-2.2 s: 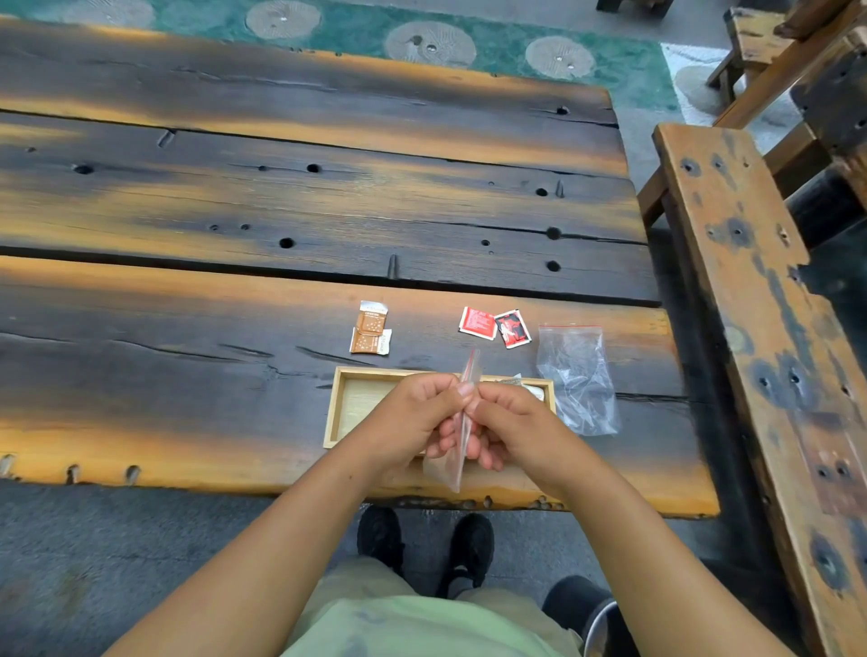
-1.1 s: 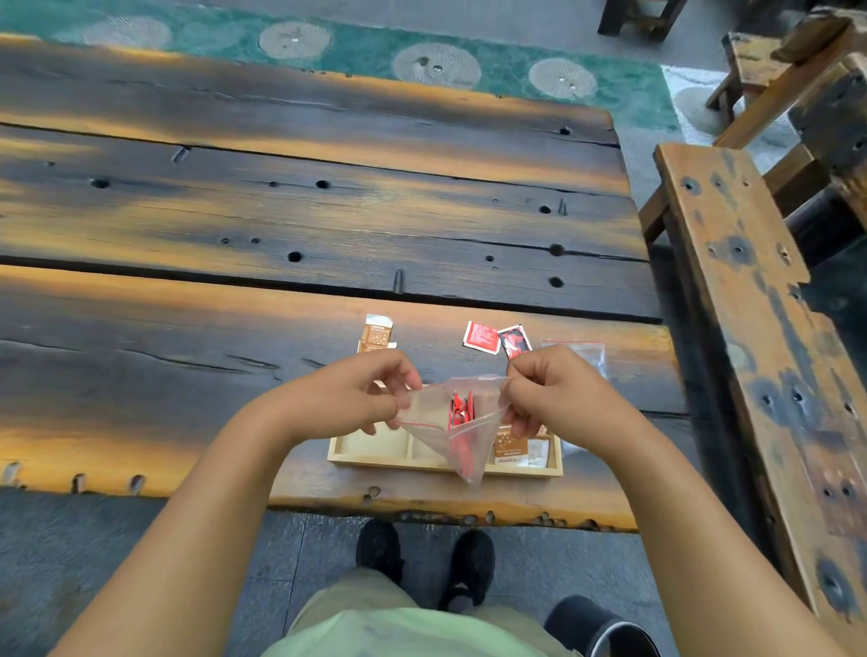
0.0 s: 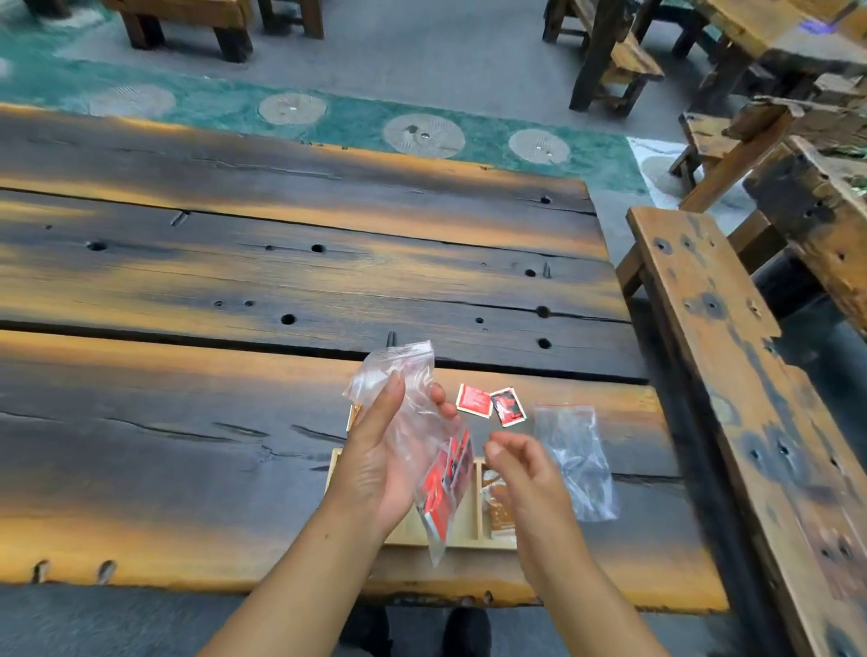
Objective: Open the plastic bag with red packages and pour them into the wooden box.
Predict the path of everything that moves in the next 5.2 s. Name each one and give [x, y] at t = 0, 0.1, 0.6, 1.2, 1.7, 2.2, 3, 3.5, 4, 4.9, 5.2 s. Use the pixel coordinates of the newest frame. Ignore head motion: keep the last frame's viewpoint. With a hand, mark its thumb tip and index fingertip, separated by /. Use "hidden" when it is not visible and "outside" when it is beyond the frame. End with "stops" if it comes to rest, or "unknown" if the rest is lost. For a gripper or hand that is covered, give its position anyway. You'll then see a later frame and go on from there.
clear zip bag with red seal: [420, 440] [418, 434] [435, 454] [474, 539] [467, 561] [423, 546] [375, 531] [363, 531] [382, 522] [386, 514] [402, 496]
bunch of red packets: [444, 485] [443, 483] [480, 484] [501, 576] [490, 580] [444, 562] [399, 527] [385, 516] [388, 510] [354, 491] [354, 491]
left hand: [411, 374]/[424, 371] [410, 375]/[428, 369] [399, 382]/[429, 370] [440, 459]/[480, 471] [434, 475]/[485, 512] [390, 467]/[446, 496] [335, 471]/[412, 488] [355, 471]/[406, 499] [333, 476]/[405, 483] [330, 469]/[406, 465] [358, 428]/[408, 436]
right hand: [481, 444]/[482, 443] [467, 451]/[445, 457] [475, 461]/[460, 443] [499, 554]/[487, 533] [494, 572]/[477, 567] [452, 553]/[429, 599] [399, 530]/[382, 570] [393, 530]/[375, 578] [397, 514]/[378, 559] [409, 510]/[385, 569] [436, 521]/[419, 551]

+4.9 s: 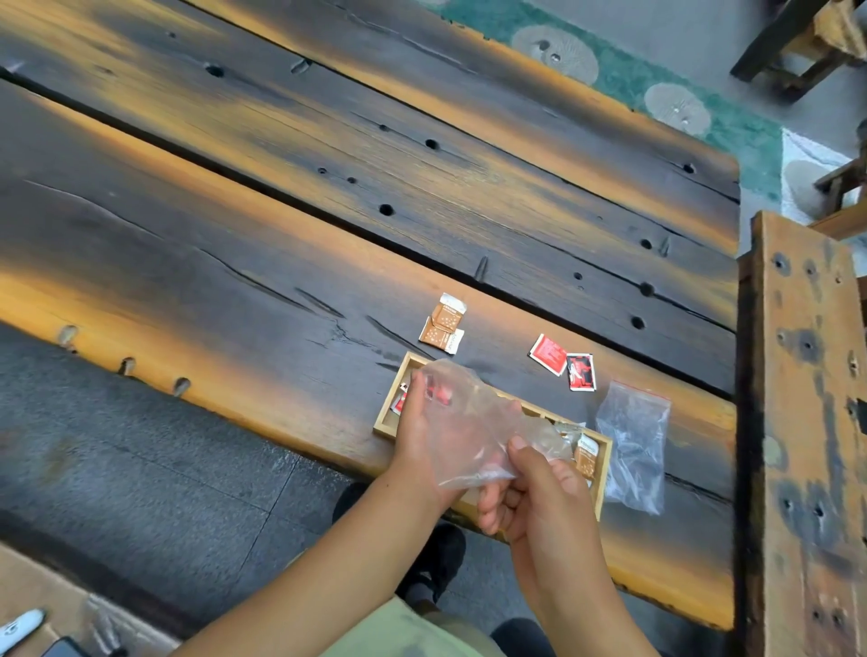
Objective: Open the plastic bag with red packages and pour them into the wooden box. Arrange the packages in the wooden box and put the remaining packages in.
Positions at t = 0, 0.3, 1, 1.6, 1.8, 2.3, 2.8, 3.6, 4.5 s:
clear zip bag with red seal: [477, 431] [492, 420] [646, 475] [665, 459] [652, 455] [649, 455] [661, 460] stops
bunch of red packets: [417, 397] [417, 397] [417, 397] [417, 397] [417, 397] [417, 397] [417, 397] [437, 410] [435, 403]
left hand: [421, 369]/[489, 392] [466, 339]/[502, 365] [641, 445]/[659, 423] [648, 458]/[663, 444] [645, 474]/[654, 449] [637, 475]/[646, 447] [578, 445]/[578, 428] [430, 431]/[443, 383] [429, 423]/[444, 382]
right hand: [509, 436]/[484, 483] [521, 455]/[498, 476] [708, 530]/[706, 521] [694, 476]/[697, 492] [680, 473]/[689, 487] [682, 471]/[707, 479] [611, 456]/[621, 460] [449, 415]/[458, 415] [453, 423]/[465, 400]

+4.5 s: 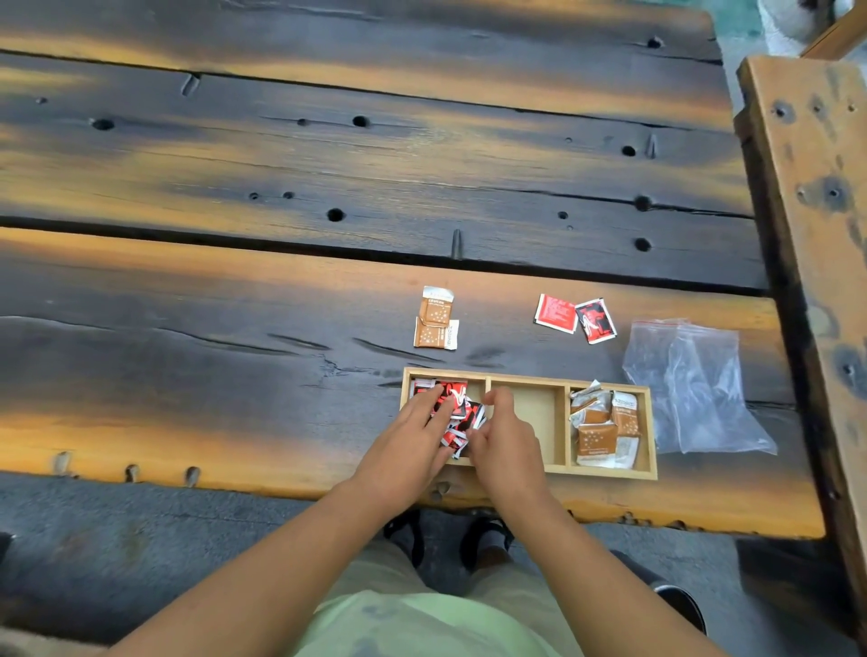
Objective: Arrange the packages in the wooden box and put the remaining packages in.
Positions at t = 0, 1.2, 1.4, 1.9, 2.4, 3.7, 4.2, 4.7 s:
bunch of red packets: [451, 412] [446, 416] [446, 416] [446, 416] [446, 416] [432, 410] [445, 410] [444, 410]
left hand: [450, 438]/[452, 389] [588, 420]/[598, 384] [604, 412]/[606, 375] [616, 434]/[613, 399] [607, 429]/[610, 397] [512, 424]/[508, 392] [476, 450]/[460, 398] [459, 450]/[452, 401]
right hand: [475, 429]/[481, 401] [644, 438]/[635, 422] [635, 433]/[631, 412] [642, 440]/[626, 418] [639, 454]/[621, 420] [604, 453]/[600, 402] [516, 458]/[506, 405] [486, 466]/[462, 410]

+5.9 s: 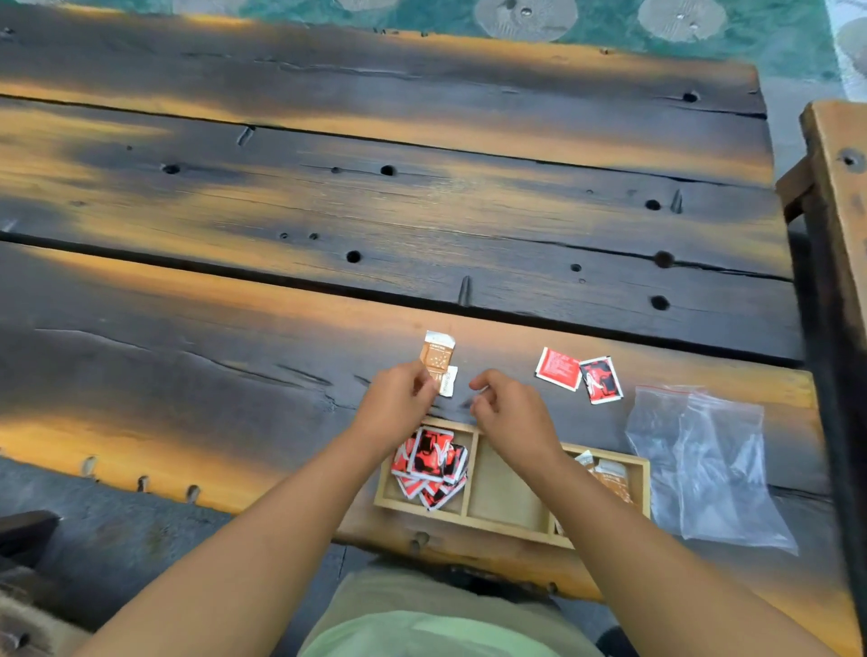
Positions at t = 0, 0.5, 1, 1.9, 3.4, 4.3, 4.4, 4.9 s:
brown and white packet: [436, 351] [437, 346] [447, 337] [597, 492] hidden hidden hidden hidden
brown and white packet: [442, 381] [442, 381] [442, 381] [442, 381] [431, 377] [487, 378] [513, 396] [602, 492]
left hand: [432, 381]/[427, 392] [432, 347]/[421, 339] [438, 333]/[435, 331] [581, 484]/[584, 465] [424, 377]/[420, 354] [488, 376]/[477, 373] [511, 394]/[504, 390] [584, 483]/[586, 483]
right hand: [480, 399]/[470, 388] [447, 357]/[452, 354] [456, 343]/[461, 340] [607, 495]/[617, 496] [439, 371]/[452, 356] [499, 376]/[503, 375] [524, 394]/[528, 394] [608, 482]/[617, 482]

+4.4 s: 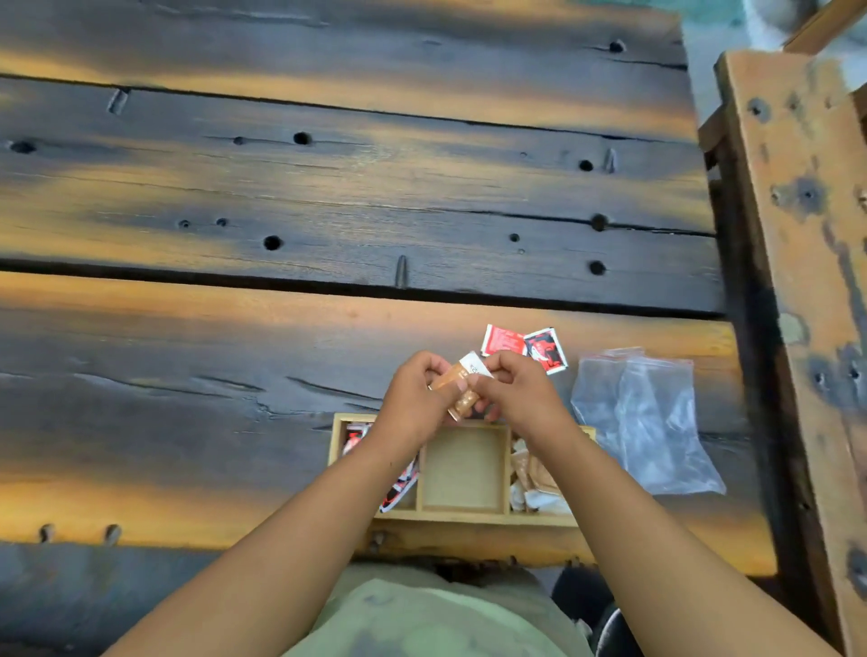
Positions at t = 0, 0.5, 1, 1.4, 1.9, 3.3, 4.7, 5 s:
brown and white packet: [462, 385] [555, 467] stops
red packet: [504, 341] [504, 341] [504, 341] [504, 341] [509, 343] [380, 462] hidden hidden
red and black packet: [546, 351] [546, 351] [546, 351] [546, 351] [546, 351] [546, 351] [545, 332] [541, 332]
left hand: [459, 383]/[451, 381] [539, 462]/[540, 462] [542, 462]/[538, 460] [499, 374]/[503, 370] [503, 343]/[500, 324] [366, 454]/[360, 450] [540, 329]/[532, 309] [536, 330]/[532, 310]
right hand: [472, 381]/[477, 382] [561, 458]/[569, 458] [558, 459]/[573, 447] [539, 376]/[534, 370] [520, 345]/[517, 327] [387, 444]/[390, 444] [549, 337]/[572, 332] [540, 338]/[561, 333]

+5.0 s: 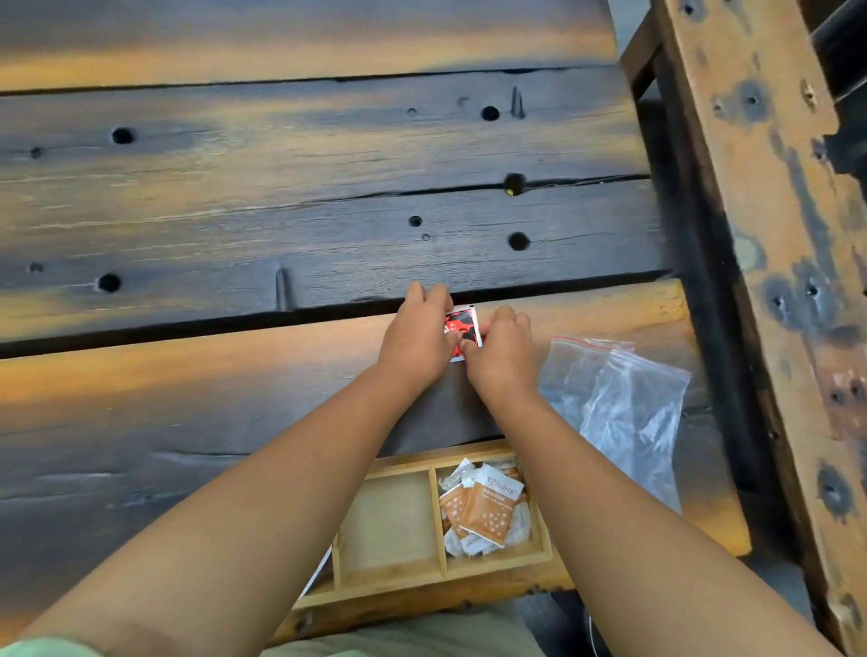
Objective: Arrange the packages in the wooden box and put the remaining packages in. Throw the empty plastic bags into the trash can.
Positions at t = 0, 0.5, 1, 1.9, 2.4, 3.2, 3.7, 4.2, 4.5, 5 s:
clear zip bag with red seal: [634, 420] [634, 420] [634, 420] [634, 420] [634, 420] [613, 429] [602, 416] [632, 412] [709, 463] outside
empty clear zip bag: [572, 382] [572, 382] [572, 382] [572, 382] [572, 382] [595, 422] [586, 414] [619, 410] [694, 459] outside
red and black packet: [462, 332] [397, 391] [270, 539] [271, 531] hidden hidden hidden hidden hidden hidden
left hand: [453, 333]/[446, 309] [390, 399]/[395, 395] [246, 553]/[228, 588] [257, 532]/[221, 557] [405, 523]/[405, 517] [573, 414]/[528, 380] [601, 411]/[566, 392] [626, 412]/[624, 385] [704, 459]/[712, 430] [821, 635]/outside
right hand: [461, 340]/[485, 328] [406, 397]/[417, 393] [280, 531]/[289, 518] [265, 531]/[290, 521] [478, 514]/[487, 512] [677, 444]/[697, 455] [636, 432]/[659, 422] [676, 420]/[669, 418] [756, 496]/[758, 506] outside

